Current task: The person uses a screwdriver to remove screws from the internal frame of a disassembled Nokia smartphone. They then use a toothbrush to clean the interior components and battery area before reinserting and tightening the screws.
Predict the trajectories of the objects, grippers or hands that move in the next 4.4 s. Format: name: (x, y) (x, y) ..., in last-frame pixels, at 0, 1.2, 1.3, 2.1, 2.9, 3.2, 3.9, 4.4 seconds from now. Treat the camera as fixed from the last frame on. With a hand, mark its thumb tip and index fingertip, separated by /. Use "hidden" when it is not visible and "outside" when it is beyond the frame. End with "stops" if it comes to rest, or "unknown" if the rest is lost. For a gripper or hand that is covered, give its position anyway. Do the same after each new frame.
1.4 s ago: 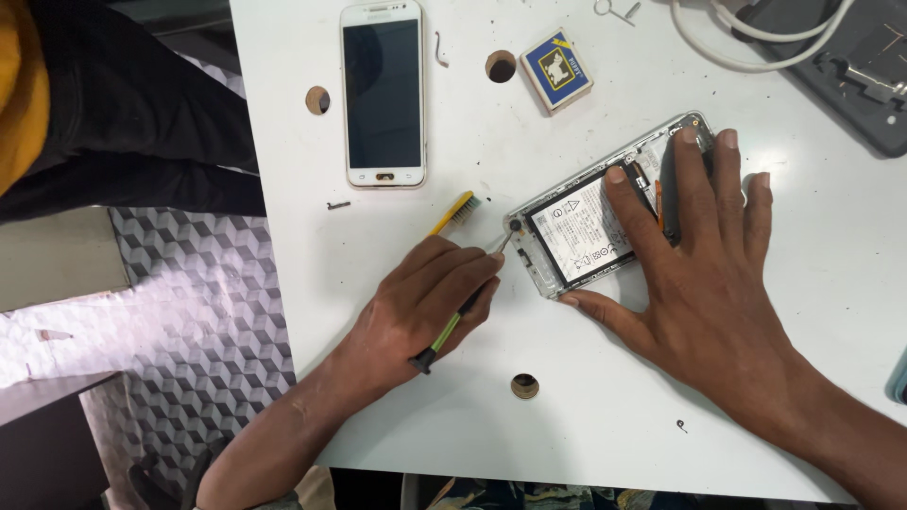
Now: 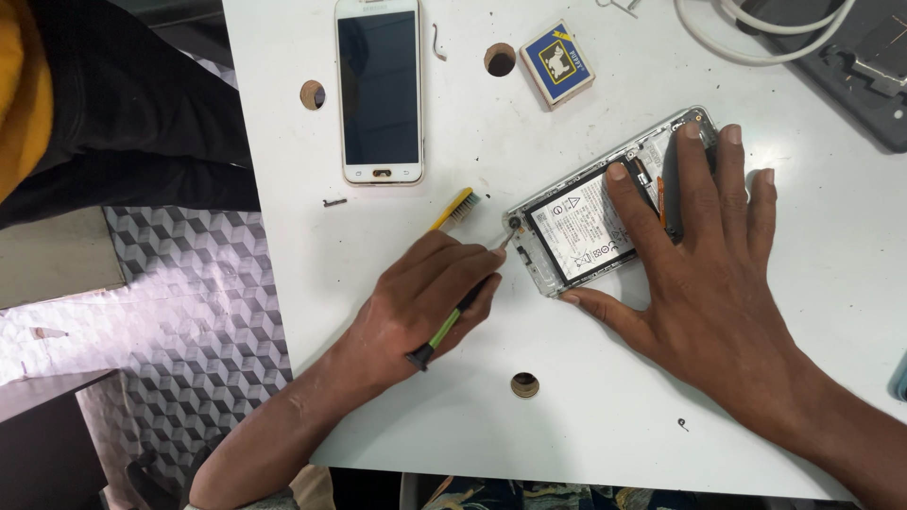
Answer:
green and black screwdriver: (462, 305) (449, 290) (449, 294) (480, 325) (478, 316) (475, 310) stops
disassembled Nokia smartphone: (614, 203) (620, 212) (623, 216) (653, 216) stops
left hand: (493, 284)/(494, 255) (471, 271)/(480, 251) (475, 276)/(482, 257) (515, 307)/(524, 280) (515, 298)/(521, 275) (515, 301)/(519, 272) (515, 303)/(515, 274) (511, 297)/(513, 267)
right hand: (575, 308)/(614, 184) (572, 323)/(623, 184) (572, 326)/(627, 189) (558, 321)/(558, 212) stops

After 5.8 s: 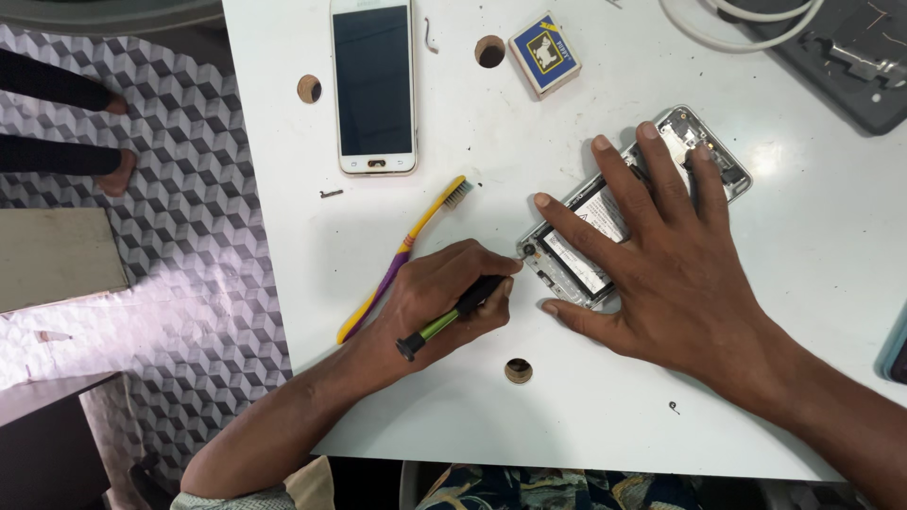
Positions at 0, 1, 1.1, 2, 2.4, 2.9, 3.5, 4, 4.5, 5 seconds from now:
left hand: (513, 298)/(513, 266) (510, 298)/(509, 273) (511, 303)/(512, 272) (504, 296)/(504, 274) (506, 287)/(514, 258) (498, 272)/(490, 250) (501, 280)/(498, 261) (492, 298)/(500, 281) (495, 290)/(500, 276) (493, 288)/(502, 277)

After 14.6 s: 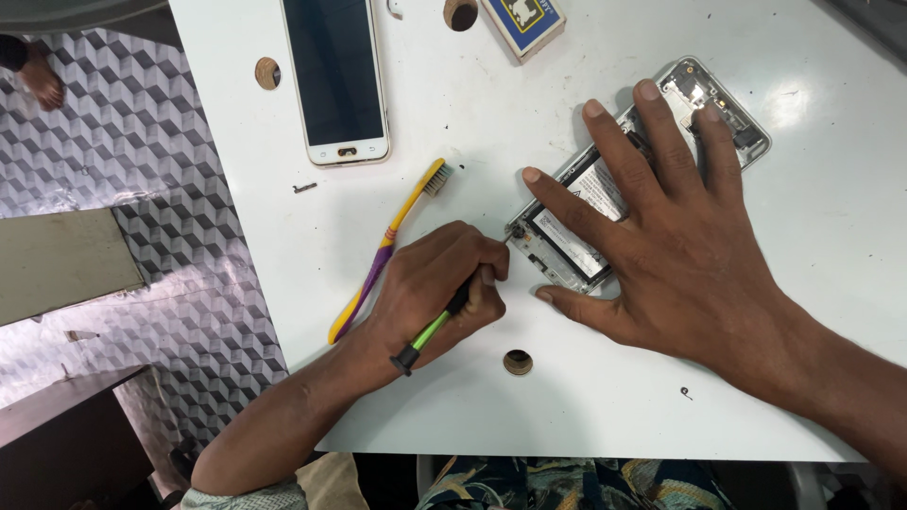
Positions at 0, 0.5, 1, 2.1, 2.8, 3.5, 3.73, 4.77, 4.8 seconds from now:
green and black screwdriver: (455, 303) (452, 304) (453, 307) (448, 235) (410, 213) stops
yellow and purple toothbrush: (384, 249) (384, 249) (384, 249) (384, 249) (325, 294) (368, 309) (421, 334) (474, 302) (475, 301)
left hand: (482, 273)/(492, 271) (477, 278)/(490, 271) (475, 283)/(485, 281) (413, 257)/(462, 209) (356, 262)/(334, 252) (391, 287)/(362, 264) (415, 310)/(412, 270) (458, 302)/(465, 264) (458, 301)/(465, 263)
right hand: (543, 301)/(536, 190) (541, 301)/(536, 195) (542, 296)/(533, 188) (547, 297)/(543, 183) (554, 302)/(545, 184) (561, 304)/(554, 185) (580, 302)/(574, 180) (603, 338)/(610, 185) (604, 338)/(610, 185)

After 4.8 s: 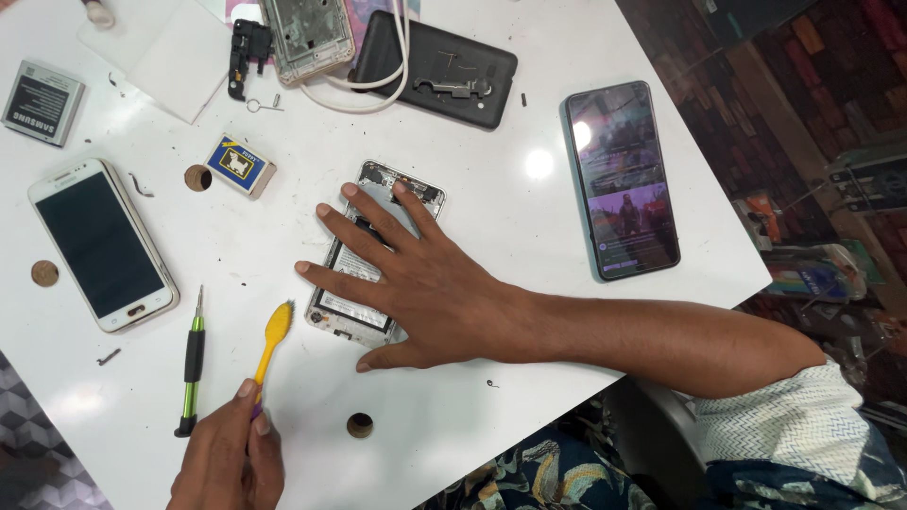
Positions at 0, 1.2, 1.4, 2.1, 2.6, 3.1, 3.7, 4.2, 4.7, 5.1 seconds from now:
yellow and purple toothbrush: (255, 405) (256, 405) (251, 400) (229, 420) (232, 416) (227, 422) (222, 410) (232, 421) (225, 418) (216, 417)
left hand: (258, 418)/(248, 381) (262, 421)/(252, 386) (257, 416)/(253, 382) (241, 449)/(253, 400) (247, 450)/(252, 401) (240, 452)/(248, 401) (238, 439)/(243, 396) (248, 440)/(259, 402) (238, 442)/(248, 402) (231, 445)/(236, 400)
right hand: (362, 378)/(303, 271) (363, 379)/(301, 273) (358, 377)/(299, 271) (329, 383)/(283, 284) stops

